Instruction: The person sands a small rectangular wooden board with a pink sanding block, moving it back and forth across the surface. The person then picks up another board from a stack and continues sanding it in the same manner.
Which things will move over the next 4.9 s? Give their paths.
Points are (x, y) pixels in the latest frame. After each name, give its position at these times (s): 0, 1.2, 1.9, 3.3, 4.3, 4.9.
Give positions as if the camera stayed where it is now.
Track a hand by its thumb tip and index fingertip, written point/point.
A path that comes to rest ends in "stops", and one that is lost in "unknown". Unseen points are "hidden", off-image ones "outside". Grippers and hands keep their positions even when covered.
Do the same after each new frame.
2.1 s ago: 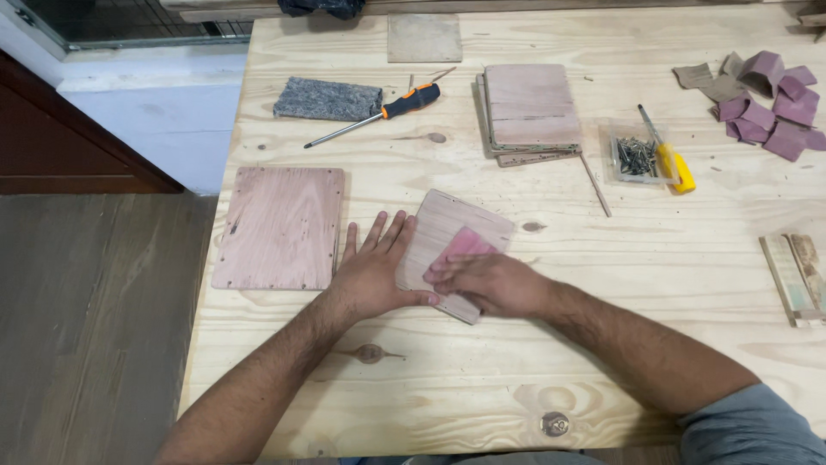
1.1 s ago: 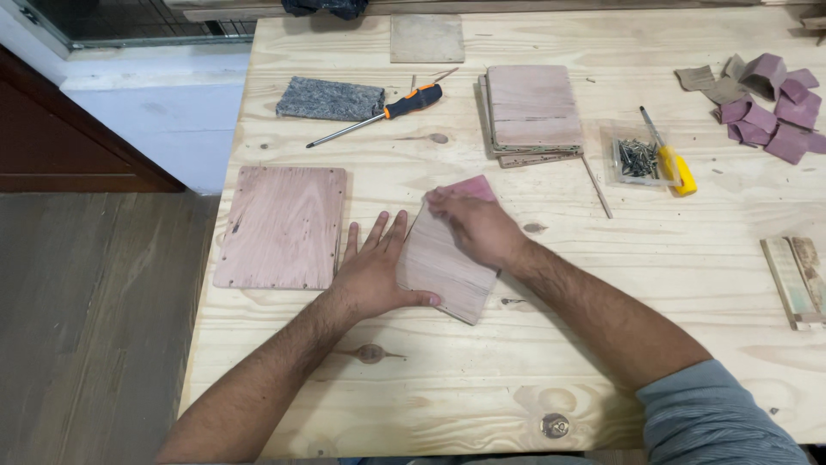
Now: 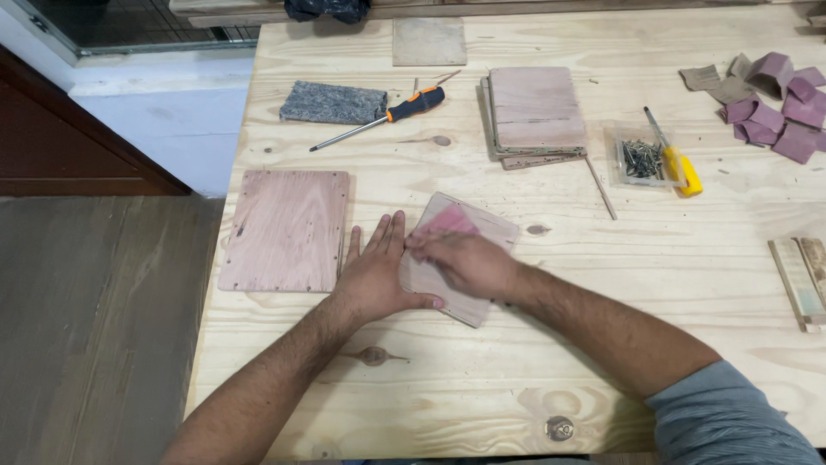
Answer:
pink sandpaper: (447, 226) (476, 260) (507, 259) (514, 241) (472, 284) (462, 276)
left hand: (448, 304)/(403, 218) (445, 304)/(419, 223) (447, 304)/(422, 224) (448, 303)/(422, 225) (433, 274)/(421, 226) (413, 257)/(415, 234)
right hand: (428, 258)/(414, 259) (465, 302)/(447, 297) (500, 297)/(478, 295) (504, 278)/(485, 269) (463, 332)/(444, 330) (453, 319)/(435, 319)

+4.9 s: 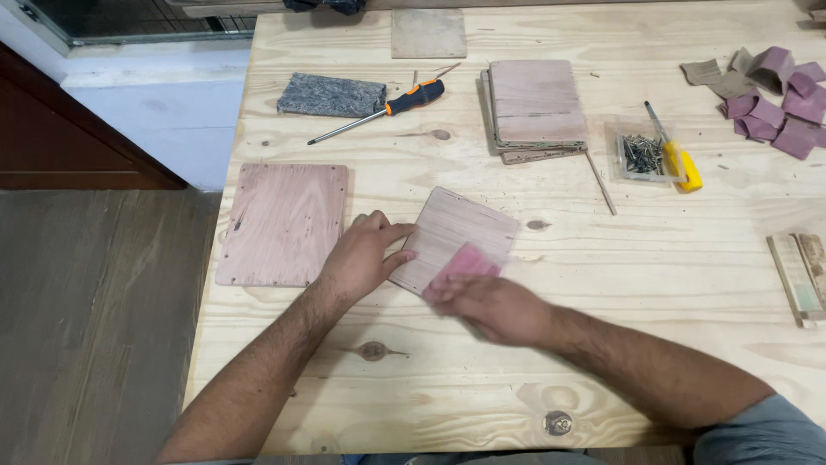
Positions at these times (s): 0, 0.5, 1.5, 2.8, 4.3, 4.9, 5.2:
pink sandpaper: (462, 271) (489, 207) (470, 221) (433, 232) (480, 249) (490, 264) (503, 256)
left hand: (412, 252)/(414, 229) (403, 252)/(414, 234) (403, 251)/(413, 232) (393, 284)/(390, 215) (398, 284)/(413, 237) stops
right hand: (453, 315)/(434, 314) (471, 236)/(456, 231) (453, 256)/(439, 250) (424, 265)/(409, 265) (465, 289)/(453, 288) (480, 304)/(457, 299) (497, 275)/(476, 268)

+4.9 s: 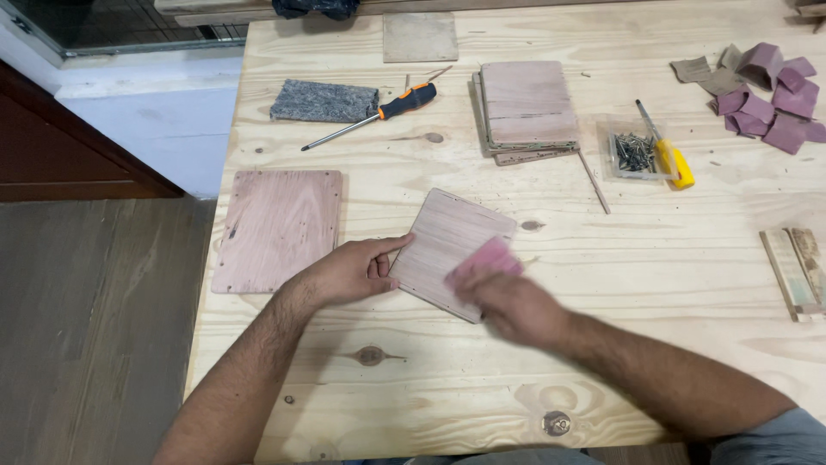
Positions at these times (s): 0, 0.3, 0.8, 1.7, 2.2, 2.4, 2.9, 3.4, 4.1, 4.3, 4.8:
pink sandpaper: (484, 265) (497, 256) (527, 226) (509, 228) (472, 268) (509, 207) (450, 264) (463, 215) (424, 233) (449, 190) (439, 198)
left hand: (394, 285)/(408, 240) (394, 286)/(408, 241) (393, 285)/(409, 239) (393, 285)/(407, 240) (393, 282)/(406, 239) (394, 284)/(408, 242) (395, 280)/(408, 239) (391, 277)/(401, 231) (390, 282)/(390, 213) stops
right hand: (475, 305)/(452, 301) (491, 276)/(470, 269) (511, 256)/(493, 244) (500, 261)/(481, 259) (464, 313)/(446, 310) (497, 233)/(478, 226) (444, 301)/(427, 299) (452, 255)/(438, 254) (419, 269)/(403, 270) (434, 220)/(419, 219) (428, 227)/(411, 228)

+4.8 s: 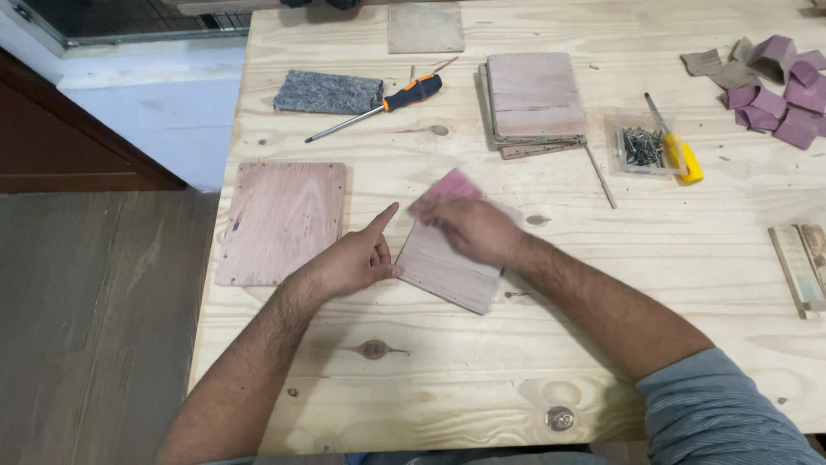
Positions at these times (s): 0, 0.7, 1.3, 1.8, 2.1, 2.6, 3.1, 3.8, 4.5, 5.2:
pink sandpaper: (445, 194) (477, 192) (514, 207) (482, 270) (487, 268) (523, 232) (496, 262) (494, 245) (445, 276) (442, 243)
left hand: (396, 274)/(394, 208) (397, 276)/(398, 214) (398, 276)/(411, 227) (398, 274)/(413, 234) (397, 273)/(413, 234) (398, 273)/(416, 235) (399, 273)/(415, 239) stops
right hand: (434, 223)/(417, 223) (462, 220)/(447, 209) (494, 235)/(478, 223) (472, 309)/(451, 307) (482, 309)/(462, 299) (511, 278)/(498, 266) (493, 303)/(474, 299) (487, 287)/(472, 281) (444, 319)/(428, 323) (439, 277)/(426, 280)

